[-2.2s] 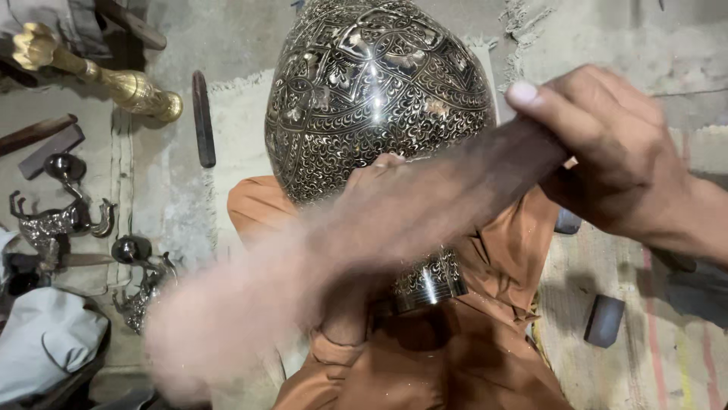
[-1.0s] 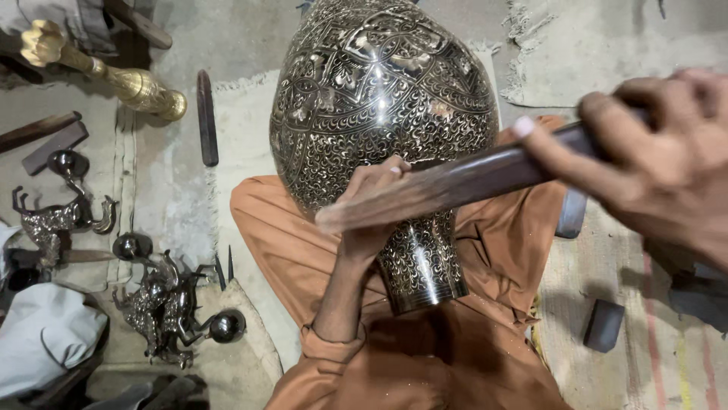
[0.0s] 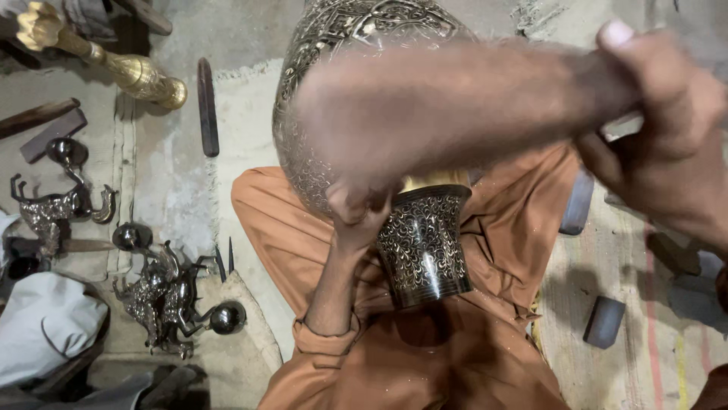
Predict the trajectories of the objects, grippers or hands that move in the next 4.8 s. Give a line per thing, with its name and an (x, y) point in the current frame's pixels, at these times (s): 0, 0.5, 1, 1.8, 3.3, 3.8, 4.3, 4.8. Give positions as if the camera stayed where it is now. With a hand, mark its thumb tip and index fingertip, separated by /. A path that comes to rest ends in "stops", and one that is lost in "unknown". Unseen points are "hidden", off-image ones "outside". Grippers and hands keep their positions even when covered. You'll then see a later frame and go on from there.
long dark wooden mallet stick: (500, 100) (503, 83) (425, 176) (453, 172) (383, 214) (392, 198) (534, 90) (512, 146)
small chisel with reddish-brown handle: (368, 183) (367, 179) hidden hidden hidden hidden (342, 176) (463, 144)
left hand: (399, 174)/(393, 172) (387, 170)/(384, 164) (392, 189)/(384, 172) (397, 182)/(390, 164) (390, 188)/(383, 171) (375, 201)/(370, 179) (371, 177)/(352, 161) (439, 157)/(464, 143)
right hand: (544, 116)/(562, 49) (596, 90)/(557, 60) (519, 139)/(467, 122) (570, 139)/(504, 116) (466, 144)/(394, 139) (479, 138)/(399, 131) (611, 125)/(599, 84) (556, 166)/(565, 128)

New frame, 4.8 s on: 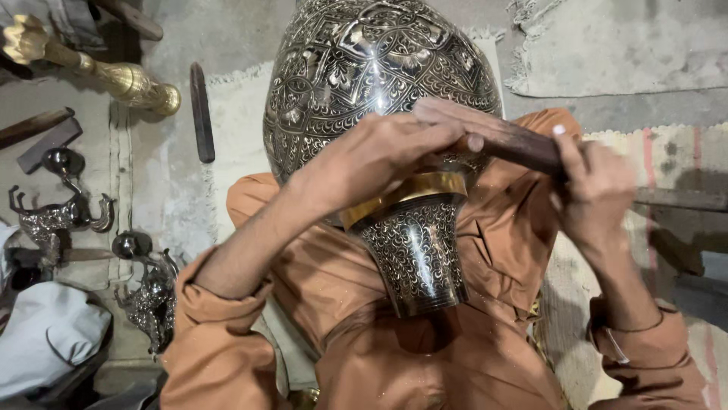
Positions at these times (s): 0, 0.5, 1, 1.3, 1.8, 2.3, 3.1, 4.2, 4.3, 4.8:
long dark wooden mallet stick: (512, 142) (660, 146) (670, 131) (601, 136) (528, 150) (662, 136) (672, 110) (595, 134) (647, 111) (548, 152)
left hand: (437, 158)/(461, 143) (422, 156)/(455, 141) (423, 152)/(456, 142) (428, 154)/(460, 145) (424, 148)/(463, 146) (421, 151)/(474, 142) (422, 157)/(455, 139) (432, 150)/(470, 130) (438, 150)/(476, 135) (440, 144)/(473, 133)
right hand: (557, 161)/(566, 123) (616, 151)/(645, 130) (578, 162)/(629, 119) (583, 154)/(630, 115) (565, 175)/(603, 149) (556, 167)/(616, 123) (612, 135)/(616, 99) (572, 154)/(635, 99) (582, 153)/(612, 113) (569, 174)/(596, 162)

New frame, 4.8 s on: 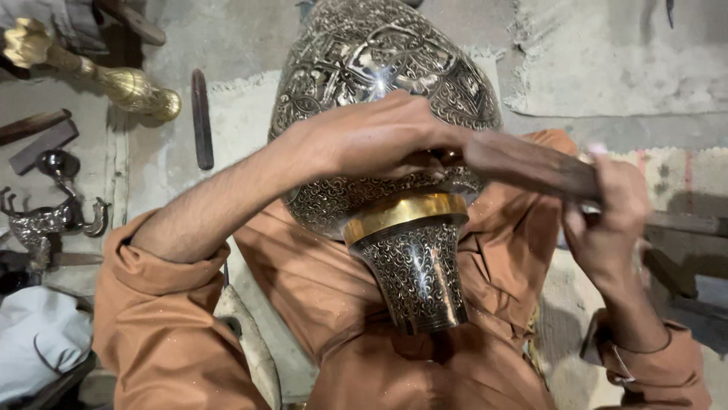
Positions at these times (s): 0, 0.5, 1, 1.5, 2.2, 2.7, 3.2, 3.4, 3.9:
long dark wooden mallet stick: (544, 169) (649, 174) (655, 148) (648, 125) (561, 149) (680, 122) (554, 131) (540, 134) (608, 95)
small chisel with reddish-brown handle: (452, 156) (472, 163) (407, 35) (294, 81) (455, 147) (455, 141) (461, 140) (461, 145) (393, 119)
left hand: (440, 158)/(472, 149) (448, 166)/(476, 160) (401, 73)/(422, 43) (312, 118)/(311, 80) (438, 175)/(478, 141) (439, 175)/(474, 132) (446, 169)/(479, 129) (447, 173)/(482, 134) (416, 137)/(404, 111)
right hand: (564, 190)/(591, 180) (563, 205)/(598, 184) (570, 202)/(597, 194) (579, 208)/(598, 186) (572, 217)/(597, 168) (603, 151)/(622, 132) (573, 174)/(613, 135) (576, 187)/(604, 131) (661, 164)/(693, 97)

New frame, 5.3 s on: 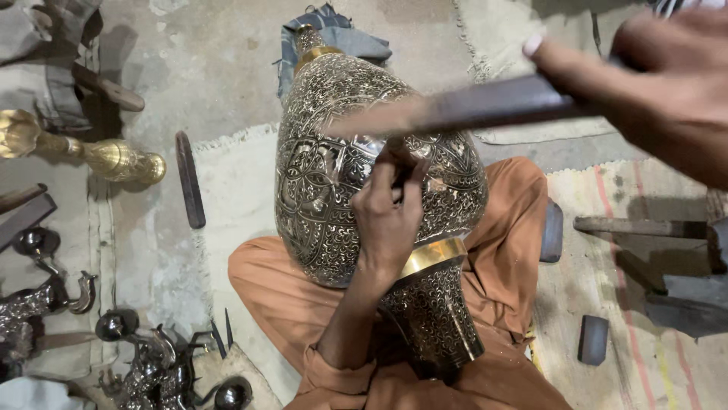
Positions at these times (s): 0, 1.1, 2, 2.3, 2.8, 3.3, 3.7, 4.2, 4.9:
long dark wooden mallet stick: (489, 105) (493, 108) (527, 47) (591, 53) (484, 70) (472, 99) (482, 104) (514, 106) (535, 73)
small chisel with reddish-brown handle: (400, 157) (408, 159) (401, 176) (402, 173) (397, 170) (398, 170) (399, 163) (401, 158) (405, 152)
left hand: (414, 165)/(408, 149) (417, 170)/(417, 151) (417, 175)/(411, 166) (415, 173)/(409, 164) (410, 174)/(405, 163) (410, 177)/(403, 164) (406, 176)/(403, 158) (414, 171)/(408, 149) (414, 172)/(409, 136)
right hand: (597, 116)/(547, 69) (607, 111)/(551, 62) (584, 94)/(561, 52) (577, 95)/(551, 54) (556, 107)/(536, 65) (553, 106)/(507, 59) (560, 119)/(514, 64) (570, 119)/(552, 49) (571, 108)/(560, 45)

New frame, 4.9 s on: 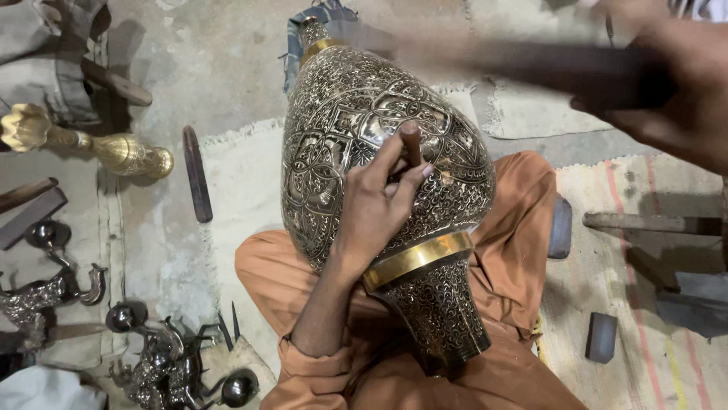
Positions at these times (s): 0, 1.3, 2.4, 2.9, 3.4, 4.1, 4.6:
long dark wooden mallet stick: (546, 66) (497, 94) (505, 135) (491, 99) (499, 87) (543, 79) (474, 119)
small chisel with reddish-brown handle: (412, 147) (418, 148) (405, 150) (400, 162) (401, 154) (404, 155) (411, 159)
left hand: (420, 167)/(416, 131) (427, 166)/(426, 133) (419, 172)/(412, 125) (411, 174)/(402, 140) (408, 172)/(401, 130) (411, 177)/(412, 150) (417, 179)/(417, 146)
right hand: (582, 102)/(572, 37) (557, 127)/(530, 61) (574, 165)/(557, 111) (568, 106)/(566, 64) (573, 97)/(568, 49) (531, 127)/(532, 50) (538, 149)/(548, 67)

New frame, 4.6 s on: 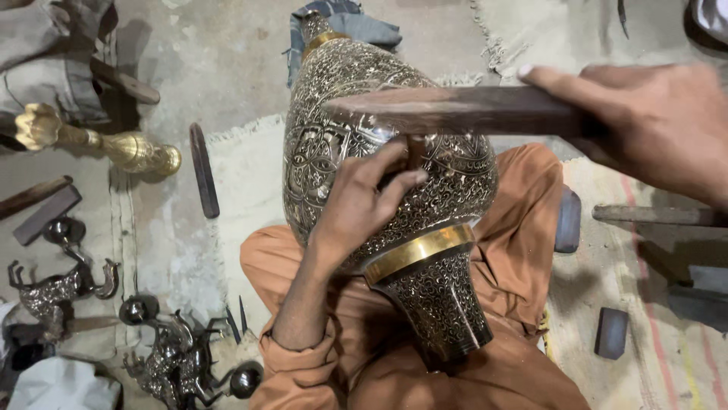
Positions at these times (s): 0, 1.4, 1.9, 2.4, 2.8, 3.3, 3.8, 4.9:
long dark wooden mallet stick: (478, 112) (504, 115) (481, 119) (475, 120) (496, 119) (508, 41) (547, 52) (491, 126)
small chisel with reddish-brown handle: (415, 153) (424, 154) (404, 160) (409, 163) (415, 156) (387, 167) (395, 167) (404, 168)
left hand: (421, 173)/(420, 140) (421, 180)/(432, 151) (412, 180)/(411, 137) (410, 181)/(419, 152) (415, 179)/(424, 138) (401, 182)/(395, 156) (401, 186)/(398, 162) (406, 189)/(414, 149)
right hand: (544, 141)/(554, 56) (571, 154)/(554, 94) (572, 123)/(549, 95) (537, 136)/(541, 63) (576, 144)/(558, 92) (524, 106)/(539, 90) (524, 130)/(505, 55) (572, 151)/(545, 96)

